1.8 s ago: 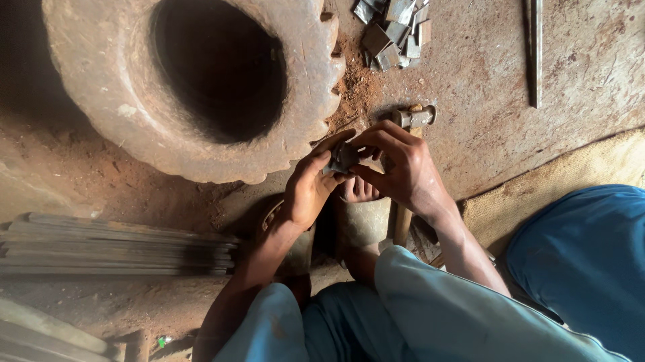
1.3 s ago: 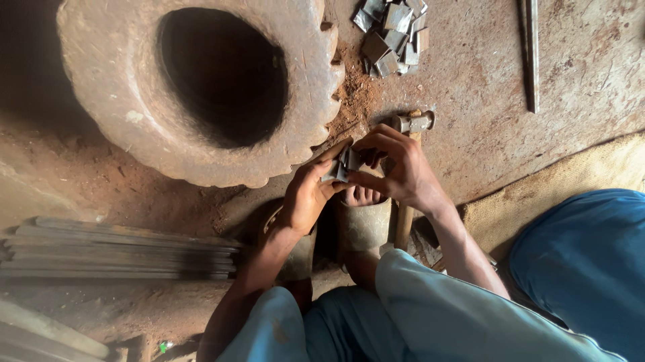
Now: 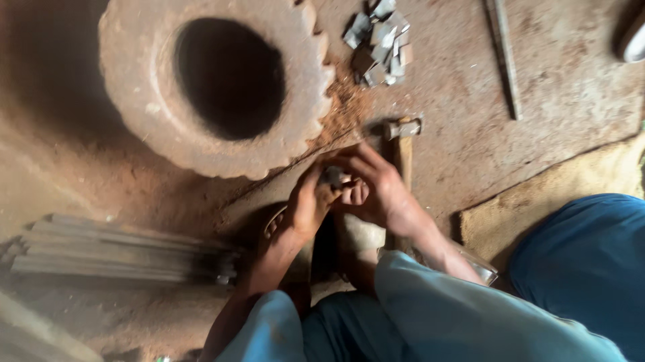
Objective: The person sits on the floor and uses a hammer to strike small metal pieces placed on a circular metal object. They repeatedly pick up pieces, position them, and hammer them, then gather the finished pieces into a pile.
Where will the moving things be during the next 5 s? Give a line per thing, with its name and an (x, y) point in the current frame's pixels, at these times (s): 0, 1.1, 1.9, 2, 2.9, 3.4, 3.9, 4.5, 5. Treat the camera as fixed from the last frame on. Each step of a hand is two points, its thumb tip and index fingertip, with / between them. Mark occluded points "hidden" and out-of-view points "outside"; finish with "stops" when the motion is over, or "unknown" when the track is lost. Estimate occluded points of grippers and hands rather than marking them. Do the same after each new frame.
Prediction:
handful of small square metal pieces: (334, 179) (318, 142) (330, 152) (331, 155) (327, 167) (335, 168) (333, 164) (330, 158) (324, 156)
left hand: (318, 165)/(338, 168) (315, 127)/(326, 125) (339, 152)/(341, 148) (337, 150)/(342, 148) (338, 167)/(336, 155) (322, 157)/(337, 157) (314, 153)/(326, 148) (316, 152)/(335, 144) (313, 150)/(333, 143)
right hand: (345, 187)/(344, 155) (361, 107)/(363, 89) (356, 75)/(366, 63) (360, 92)/(369, 78) (365, 85)/(373, 58) (340, 176)/(334, 149) (328, 177)/(323, 145) (366, 94)/(366, 67) (367, 99)/(365, 94)

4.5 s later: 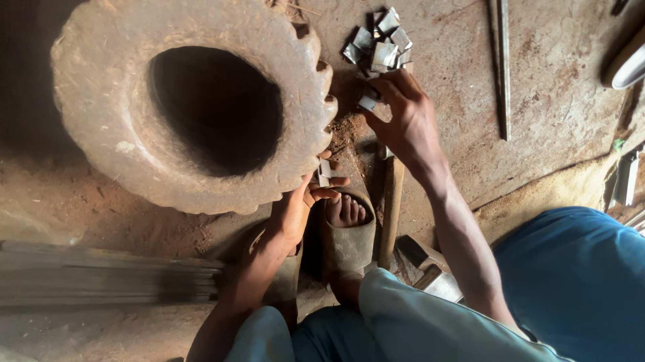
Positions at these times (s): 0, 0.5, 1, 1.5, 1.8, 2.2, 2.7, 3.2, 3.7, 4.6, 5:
handful of small square metal pieces: (322, 174) (316, 171) (305, 185) (313, 173) (312, 180) (306, 187) (314, 186) (308, 186) (307, 183) (310, 196) (312, 194)
left hand: (309, 168)/(328, 158) (305, 165)/(326, 157) (293, 164)/(317, 164) (287, 162)/(313, 146) (283, 167)/(308, 151) (288, 165)/(312, 161) (303, 167)/(319, 175) (291, 160)/(317, 153) (308, 166)/(319, 166) (303, 168)/(317, 172) (303, 170)/(322, 177)
right hand: (364, 111)/(366, 83) (367, 121)/(365, 115) (357, 114)/(359, 81) (346, 127)/(348, 102) (347, 137)/(349, 112) (329, 193)/(329, 157) (390, 97)/(390, 81) (350, 177)/(347, 164) (370, 97)/(393, 79) (392, 100)/(403, 78) (402, 76)/(405, 66)

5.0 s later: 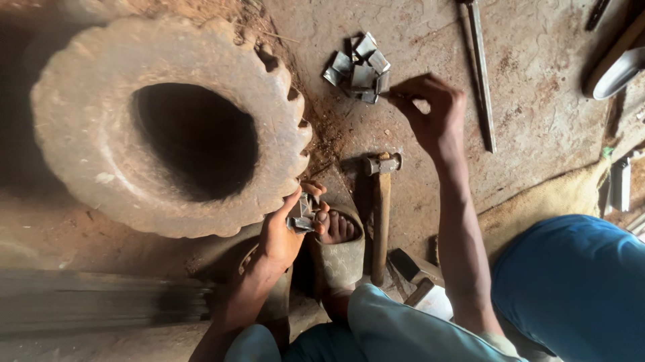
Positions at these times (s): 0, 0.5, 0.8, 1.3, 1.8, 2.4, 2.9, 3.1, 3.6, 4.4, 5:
handful of small square metal pieces: (303, 213) (305, 211) (301, 211) (303, 216) (298, 214) (297, 216) (289, 214) (287, 214) (304, 214) (298, 214) (306, 198)
rusty square metal piece: (389, 95) (385, 116) hidden hidden hidden hidden hidden hidden hidden hidden hidden
left hand: (294, 189)/(314, 195) (289, 192)/(309, 186) (293, 190)/(309, 189) (299, 191)/(310, 193) (291, 192)/(304, 186) (298, 195)/(304, 196) (263, 189)/(290, 184) (265, 193)/(289, 184) (306, 200)/(316, 200) (296, 192)/(306, 199) (282, 183)/(302, 174)
right hand: (390, 93)/(393, 83) (381, 117)/(388, 111) (365, 139)/(368, 129) (352, 83)/(375, 67) (377, 101)/(392, 88) (354, 107)/(370, 84) (342, 143)/(364, 99) (352, 113)/(365, 73) (359, 110)/(362, 81) (357, 100)/(372, 79) (346, 147)/(359, 125)

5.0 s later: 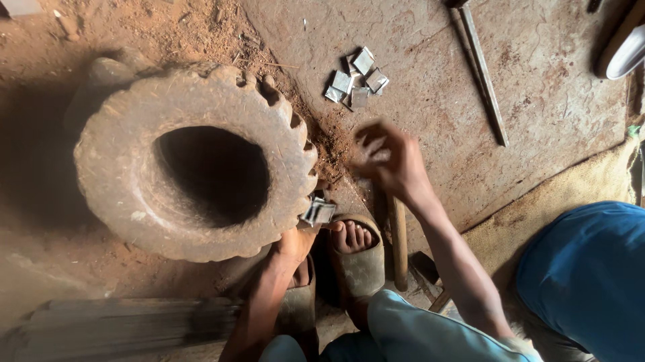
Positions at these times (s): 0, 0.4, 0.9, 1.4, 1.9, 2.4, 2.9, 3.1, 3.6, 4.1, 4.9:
handful of small square metal pieces: (319, 212) (320, 224) (323, 227) (320, 233) (324, 235) (356, 125) (357, 86) stops
left hand: (294, 201)/(313, 190) (307, 211)/(321, 214) (302, 203)/(322, 197) (322, 225)/(330, 221) (331, 222)/(342, 221) (352, 130)/(351, 107) (336, 121)/(333, 82) (336, 117)/(334, 75) (336, 170)/(315, 133) (357, 216)/(344, 184) (359, 224)/(356, 205)
right hand: (348, 162)/(358, 139) (346, 118)/(355, 96) (344, 181)/(347, 158) (351, 117)/(361, 88) (326, 164)/(321, 155) (389, 114)/(395, 101) (390, 130)/(389, 83) (399, 122)/(403, 65) (333, 164)/(333, 144) (342, 166)/(343, 156) (372, 110)/(374, 102)

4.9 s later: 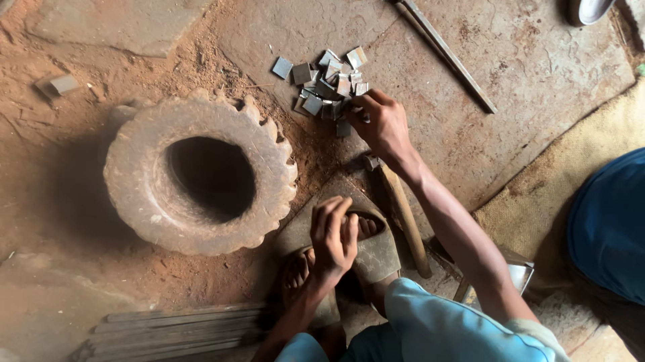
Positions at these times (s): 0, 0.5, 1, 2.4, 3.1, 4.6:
wooden-handled ball-peen hammer: (399, 204) (399, 204) (402, 191) (329, 209) stops
small grey square metal piece: (355, 109) (329, 209) (264, 208) (257, 206) (259, 206) (257, 200)
left hand: (352, 215)/(347, 198) (327, 215)/(334, 212) (263, 215)/(261, 219) (267, 215)/(245, 208) (270, 216)/(247, 207) (271, 208)/(250, 203)
right hand: (348, 110)/(348, 103) (348, 227)/(343, 211) (397, 206)/(406, 186) (349, 235)/(340, 216) (341, 234)/(329, 210) (354, 237)/(340, 216)

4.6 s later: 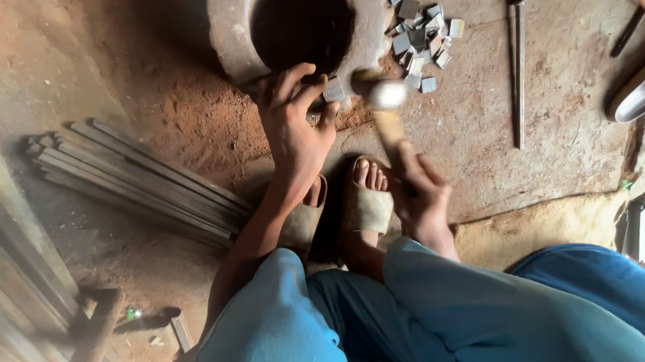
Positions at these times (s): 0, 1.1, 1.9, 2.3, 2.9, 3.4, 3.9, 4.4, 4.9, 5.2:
wooden-handled ball-peen hammer: (391, 133) (390, 140) (392, 134) (391, 133) (402, 144) (369, 145) (381, 138) (367, 149) (373, 134) (412, 135)
small grey square metal piece: (333, 89) (333, 93) (327, 101) (326, 98) (327, 92) (321, 107) (330, 95) (324, 103) (326, 100) (332, 110)
left hand: (337, 107)/(326, 87) (331, 103)/(324, 93) (327, 105)/(318, 94) (321, 108)/(316, 103) (318, 111)/(310, 106) (316, 110)/(313, 108) (321, 112)/(314, 109) (321, 110)/(316, 107) (320, 107)/(315, 107) (328, 117)/(320, 112)
right hand: (392, 177)/(404, 145) (388, 179)/(404, 148) (391, 180)/(407, 144) (391, 180)/(407, 143) (394, 183)/(398, 159) (389, 190)/(393, 157) (385, 188)/(388, 155) (378, 189)/(384, 156) (386, 186)/(393, 151) (403, 183)/(424, 150)

